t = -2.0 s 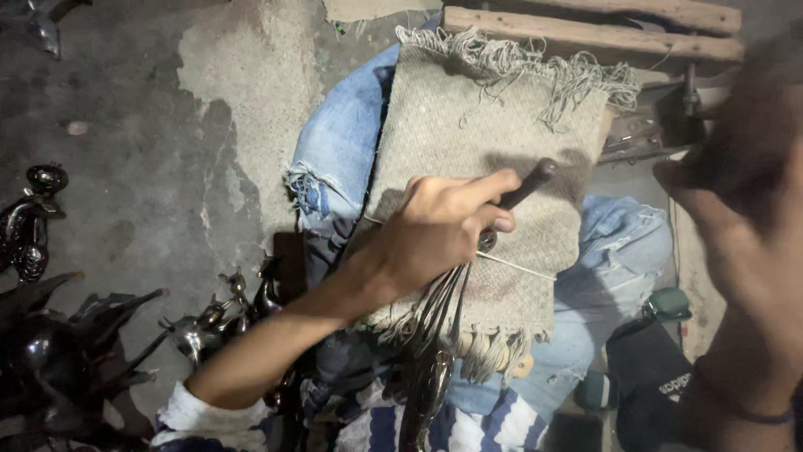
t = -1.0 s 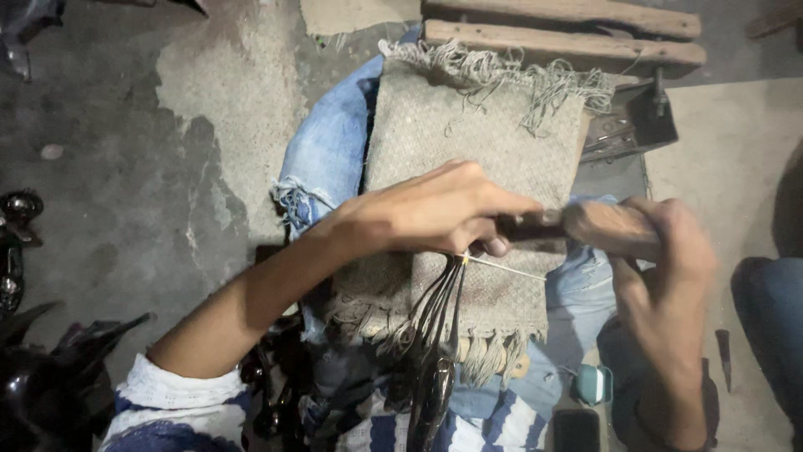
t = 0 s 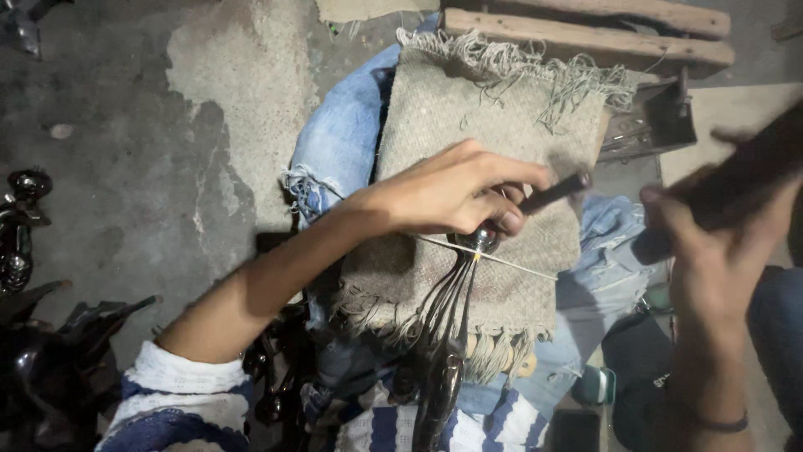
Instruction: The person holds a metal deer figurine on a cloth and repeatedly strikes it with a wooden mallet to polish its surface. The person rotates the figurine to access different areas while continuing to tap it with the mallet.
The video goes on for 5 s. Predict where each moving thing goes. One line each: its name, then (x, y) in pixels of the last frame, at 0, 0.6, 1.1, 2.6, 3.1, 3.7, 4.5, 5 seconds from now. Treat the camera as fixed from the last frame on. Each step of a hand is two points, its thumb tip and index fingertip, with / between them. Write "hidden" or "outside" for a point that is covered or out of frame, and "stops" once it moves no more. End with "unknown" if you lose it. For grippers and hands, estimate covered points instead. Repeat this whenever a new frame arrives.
wooden mallet stick: (734, 178) (648, 90) (540, 132) (691, 186) (744, 193) (650, 103) (519, 113) (717, 226)
metal chisel with red band: (537, 202) (496, 185) (488, 193) (516, 189) (526, 189) (494, 182) (456, 191) (511, 183)
left hand: (510, 209)/(549, 197) (496, 204)/(495, 198) (474, 206)/(489, 200) (499, 200)/(522, 197) (501, 198)/(530, 196) (480, 198)/(494, 185) (457, 201)/(463, 202) (521, 204)/(513, 185)
right hand: (651, 210)/(695, 151) (611, 151)/(595, 81) (595, 150)/(545, 85) (619, 232)/(668, 179) (658, 194)/(706, 143) (625, 163)/(624, 81) (591, 124)/(540, 78) (639, 217)/(676, 198)

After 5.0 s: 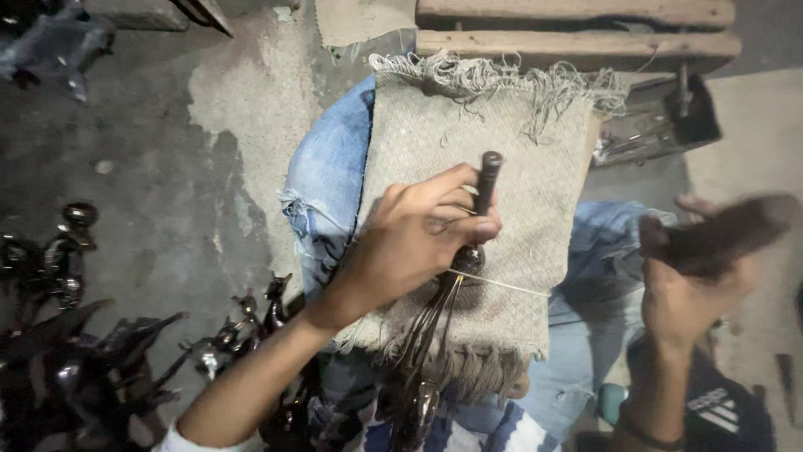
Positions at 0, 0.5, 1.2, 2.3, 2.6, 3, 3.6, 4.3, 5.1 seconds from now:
dark metal deer figurine: (420, 370) (420, 370) (420, 370) (436, 372) (405, 373) (415, 357) (404, 377) stops
wooden mallet stick: (728, 235) (697, 188) (606, 189) (478, 447) outside (513, 396) (705, 235) (614, 230) (643, 227)
metal chisel with red band: (483, 201) (523, 202) (527, 203) (386, 245) (398, 215) (478, 180) (527, 224) (529, 221) (526, 230)
left hand: (492, 222)/(487, 202) (508, 228)/(523, 209) (497, 216)/(531, 190) (398, 279)/(391, 256) (408, 246)/(404, 228) (481, 207)/(478, 198) (512, 238)/(535, 213) (505, 231)/(540, 201) (519, 253)/(527, 229)
right hand: (640, 227)/(681, 204) (631, 222)/(650, 209) (598, 223)/(621, 158) outside/(473, 435) outside (525, 395)/(510, 365) (650, 240)/(678, 231) (604, 263)/(612, 200) (610, 261)/(654, 203)

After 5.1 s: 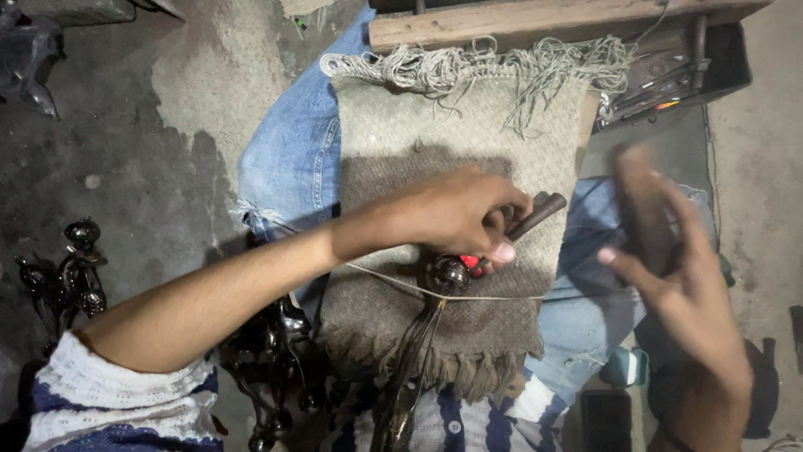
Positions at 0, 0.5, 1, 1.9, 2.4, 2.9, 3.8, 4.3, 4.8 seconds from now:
wooden mallet stick: (646, 213) (667, 188) (657, 186) (760, 160) (629, 137) (593, 163) (647, 159) (625, 136) (637, 114)
metal chisel with red band: (517, 230) (518, 232) (507, 235) (488, 220) (479, 216) (487, 213) (497, 219) (478, 214) (479, 224)
left hand: (509, 257)/(519, 226) (506, 251)/(516, 233) (478, 250)/(512, 212) (480, 242)/(494, 207) (471, 233)/(486, 207) (472, 235)/(489, 207) (491, 243)/(510, 211) (475, 234)/(493, 205) (470, 242)/(488, 211)
right hand: (610, 251)/(660, 187) (608, 246)/(640, 178) (620, 237)/(653, 167) (671, 204)/(769, 130) (630, 184)/(655, 96) (605, 192)/(591, 109) (615, 227)/(610, 144) (617, 197)/(623, 120) (605, 183)/(627, 92)

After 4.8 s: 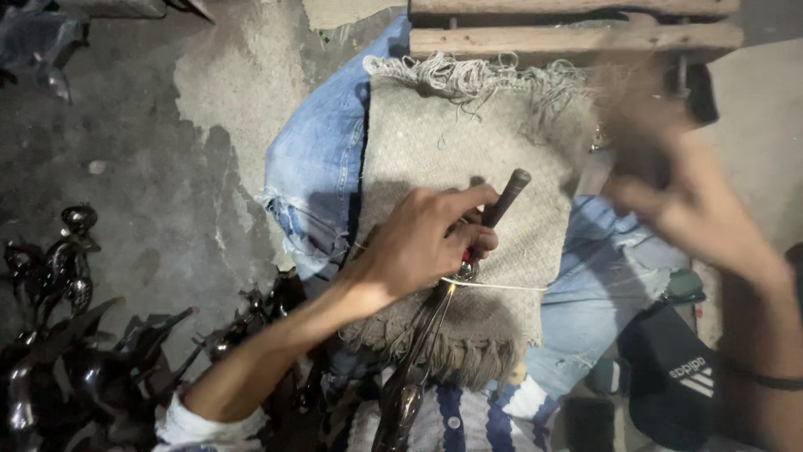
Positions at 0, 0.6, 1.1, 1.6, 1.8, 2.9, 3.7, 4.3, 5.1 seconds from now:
wooden mallet stick: (634, 126) (613, 118) (592, 132) (640, 141) (630, 137) (558, 128) (524, 102) (579, 108) (544, 112)
metal chisel with red band: (494, 215) (476, 204) (486, 204) (497, 211) (496, 210) (461, 205) (456, 202) (477, 201) (471, 204)
left hand: (486, 231)/(503, 203) (479, 216)/(468, 217) (484, 224)/(490, 202) (495, 227)/(507, 215) (494, 230)/(501, 218) (473, 217)/(463, 216) (466, 213)/(459, 211) (480, 217)/(483, 211) (474, 220)/(480, 208)
right hand: (606, 183)/(625, 108) (588, 173)/(595, 99) (592, 195)/(563, 125) (607, 205)/(621, 127) (613, 208)/(597, 139) (557, 192)/(550, 117) (573, 140)/(533, 101) (580, 173)/(583, 87) (583, 174)/(546, 104)

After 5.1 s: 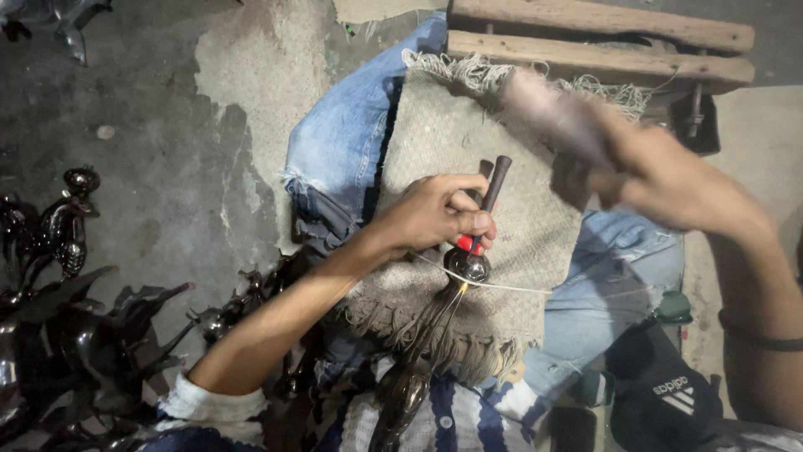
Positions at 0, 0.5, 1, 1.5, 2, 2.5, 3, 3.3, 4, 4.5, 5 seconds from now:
dark metal deer figurine: (412, 367) (412, 367) (412, 367) (412, 367) (414, 367) (431, 370) (442, 368) stops
wooden mallet stick: (565, 123) (574, 92) (535, 141) (519, 181) (435, 439) (489, 429) (711, 361) (637, 242) (678, 198) (667, 175) (635, 200)
metal chisel with red band: (487, 203) (477, 202) (469, 203) (405, 212) (366, 376) (331, 360) (478, 234) (523, 230) (540, 240) (537, 219) (534, 215)
left hand: (489, 219)/(495, 209) (486, 216)/(476, 221) (475, 216)/(475, 212) (421, 229)/(422, 210) (374, 391)/(387, 374) (331, 364)/(345, 354) (480, 257)/(487, 239) (521, 247)/(532, 228) (535, 261)/(542, 236) (535, 237)/(544, 205) (528, 236)/(546, 193)
right hand: (596, 186)/(567, 116) (583, 164)/(575, 89) (592, 155)/(553, 110) (531, 259)/(519, 185) outside/(450, 447) outside/(488, 432) (656, 323)/(707, 326) (600, 254)/(620, 241) (633, 229)/(669, 168) (633, 223)/(663, 167) (619, 233)/(638, 184)

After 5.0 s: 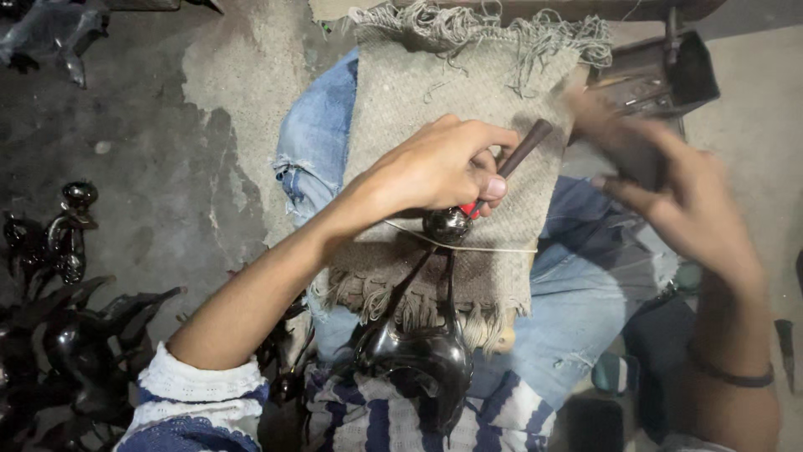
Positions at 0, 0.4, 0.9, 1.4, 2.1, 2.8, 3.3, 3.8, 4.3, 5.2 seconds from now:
wooden mallet stick: (621, 141) (611, 130) (728, 86) (692, 101) (683, 190) (669, 247) (722, 237) (644, 233) (628, 254) (694, 205)
metal chisel with red band: (508, 166) (506, 158) (494, 152) (501, 170) (453, 148) (519, 191) (527, 207) (528, 210) (520, 190) (527, 190)
left hand: (502, 187)/(519, 142) (496, 189)/(515, 144) (488, 178)/(497, 150) (466, 188)/(503, 154) (457, 168)/(470, 136) (496, 210)/(529, 172) (494, 216)/(542, 196) (502, 213)/(530, 215) (506, 206)/(550, 177) (500, 200)/(547, 172)
right hand: (608, 180)/(622, 123) (627, 170)/(637, 98) (679, 133)/(726, 64) (630, 159)/(634, 98) (636, 222)/(674, 163) (609, 274)/(651, 246) (646, 265)/(787, 233) (636, 271)/(668, 216) (594, 275)/(647, 246) (614, 242)/(677, 192)

